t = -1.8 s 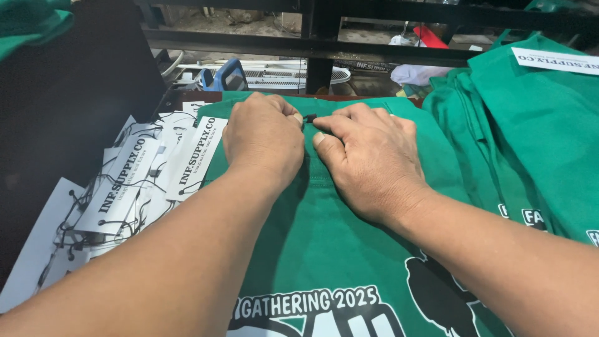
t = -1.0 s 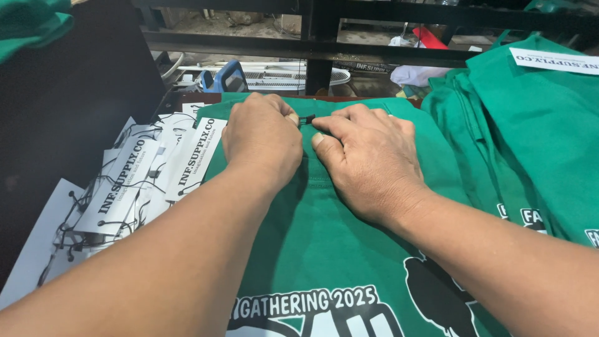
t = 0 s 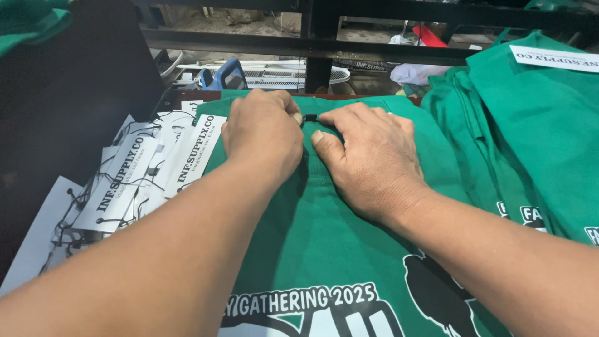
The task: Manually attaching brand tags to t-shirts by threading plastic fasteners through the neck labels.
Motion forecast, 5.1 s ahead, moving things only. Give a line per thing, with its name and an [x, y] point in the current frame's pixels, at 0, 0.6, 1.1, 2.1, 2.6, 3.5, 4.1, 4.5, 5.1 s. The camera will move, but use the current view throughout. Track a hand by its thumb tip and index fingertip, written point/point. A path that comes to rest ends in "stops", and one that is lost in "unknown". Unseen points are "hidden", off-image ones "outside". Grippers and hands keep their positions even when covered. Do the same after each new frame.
left hand: [288, 121]/[299, 127] [294, 114]/[296, 120] [284, 116]/[294, 125] [294, 113]/[295, 122] [291, 113]/[291, 119] [294, 113]/[297, 125] [299, 113]/[300, 121] [295, 104]/[295, 116] [296, 119]/[295, 128]

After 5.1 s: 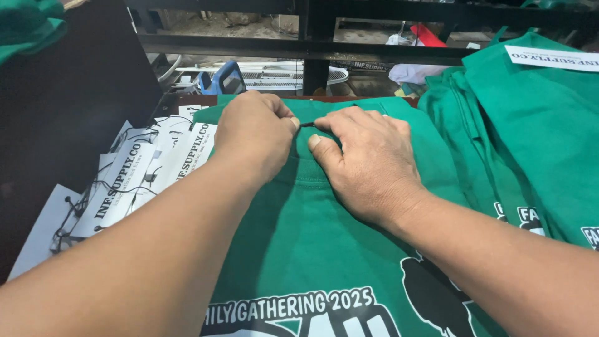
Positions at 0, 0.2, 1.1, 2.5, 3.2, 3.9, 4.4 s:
left hand: [292, 123]/[291, 131] [293, 118]/[289, 124] [281, 108]/[285, 117] [293, 122]/[291, 130] [297, 122]/[303, 128] [295, 119]/[300, 125] [304, 119]/[305, 127]

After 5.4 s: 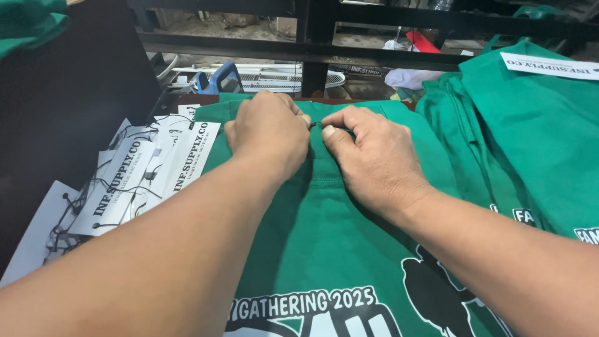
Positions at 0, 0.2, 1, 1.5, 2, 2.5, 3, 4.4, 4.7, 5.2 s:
black string tag fastener: [314, 124] [312, 123] [256, 131] [256, 131] [256, 131] [256, 131] [307, 127] [304, 125] [311, 127] [314, 128]
left hand: [302, 118]/[303, 125] [295, 121]/[300, 126] [196, 87]/[208, 92] [63, 18]/[79, 32] [95, 34]/[101, 47] outside [291, 120]/[286, 112] [289, 120]/[292, 127] [295, 121]/[296, 126] [296, 119]/[297, 125]
right hand: [331, 131]/[322, 126] [323, 135]/[319, 117] [320, 136]/[306, 125] [317, 135]/[306, 125] [320, 128]/[310, 124] [321, 134]/[308, 130] [318, 141]/[321, 123] [317, 141]/[317, 127] [316, 141]/[318, 129] [316, 139]/[322, 125]

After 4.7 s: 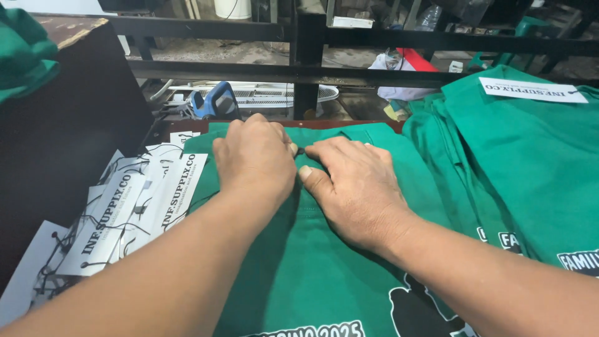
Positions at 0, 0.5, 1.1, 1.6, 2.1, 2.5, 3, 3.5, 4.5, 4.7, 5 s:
black string tag fastener: [299, 152] [302, 153] [296, 154] [297, 153] [300, 146] [301, 151] [295, 153] [300, 153] [295, 142] [291, 139] [289, 141]
left hand: [283, 147]/[285, 151] [284, 145]/[286, 150] [279, 150]/[282, 152] [282, 145]/[283, 150] [285, 139]/[286, 142] [290, 141]/[289, 148] [279, 148]/[280, 154] [287, 149]/[286, 152] [283, 133]/[290, 142] [281, 131]/[286, 139] [279, 148]/[280, 147]
right hand: [302, 168]/[305, 154] [303, 166]/[309, 150] [302, 167]/[309, 153] [300, 166]/[308, 155] [302, 167]/[308, 149] [302, 168]/[307, 147] [302, 167]/[308, 151] [303, 163]/[306, 155] [305, 149]/[302, 159] stops

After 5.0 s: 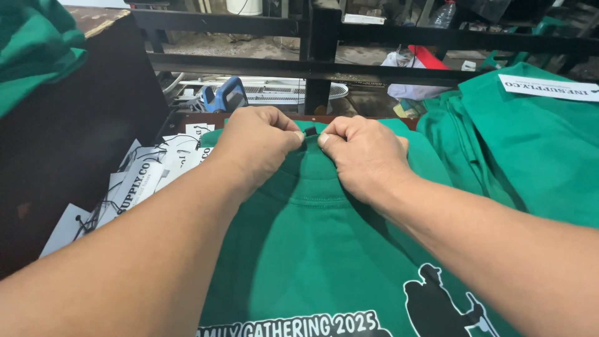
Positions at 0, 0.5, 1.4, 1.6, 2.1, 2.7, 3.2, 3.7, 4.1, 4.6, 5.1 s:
left hand: [297, 141]/[298, 141] [301, 134]/[307, 138] [291, 132]/[299, 139] [294, 129]/[302, 137] [297, 133]/[307, 139] [295, 130]/[307, 133] [296, 129]/[307, 133] [297, 128]/[307, 135] [298, 135]/[306, 139] [295, 133]/[298, 136] [297, 144]/[299, 139]
right hand: [323, 138]/[321, 150] [322, 138]/[322, 153] [322, 140]/[321, 150] [320, 140]/[320, 150] [323, 137]/[320, 145] [317, 139]/[317, 147] [322, 137]/[323, 126] [322, 138]/[320, 150] stops

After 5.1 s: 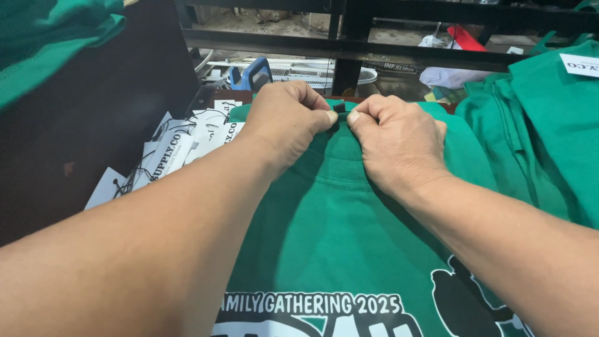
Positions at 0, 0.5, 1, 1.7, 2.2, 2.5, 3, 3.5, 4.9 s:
left hand: [326, 122]/[329, 117] [322, 126]/[327, 117] [322, 121]/[326, 116] [331, 117]/[335, 118] [325, 119]/[324, 118] [321, 118]/[326, 118] [328, 115]/[331, 116] [337, 110]/[340, 115] [329, 118]/[332, 122]

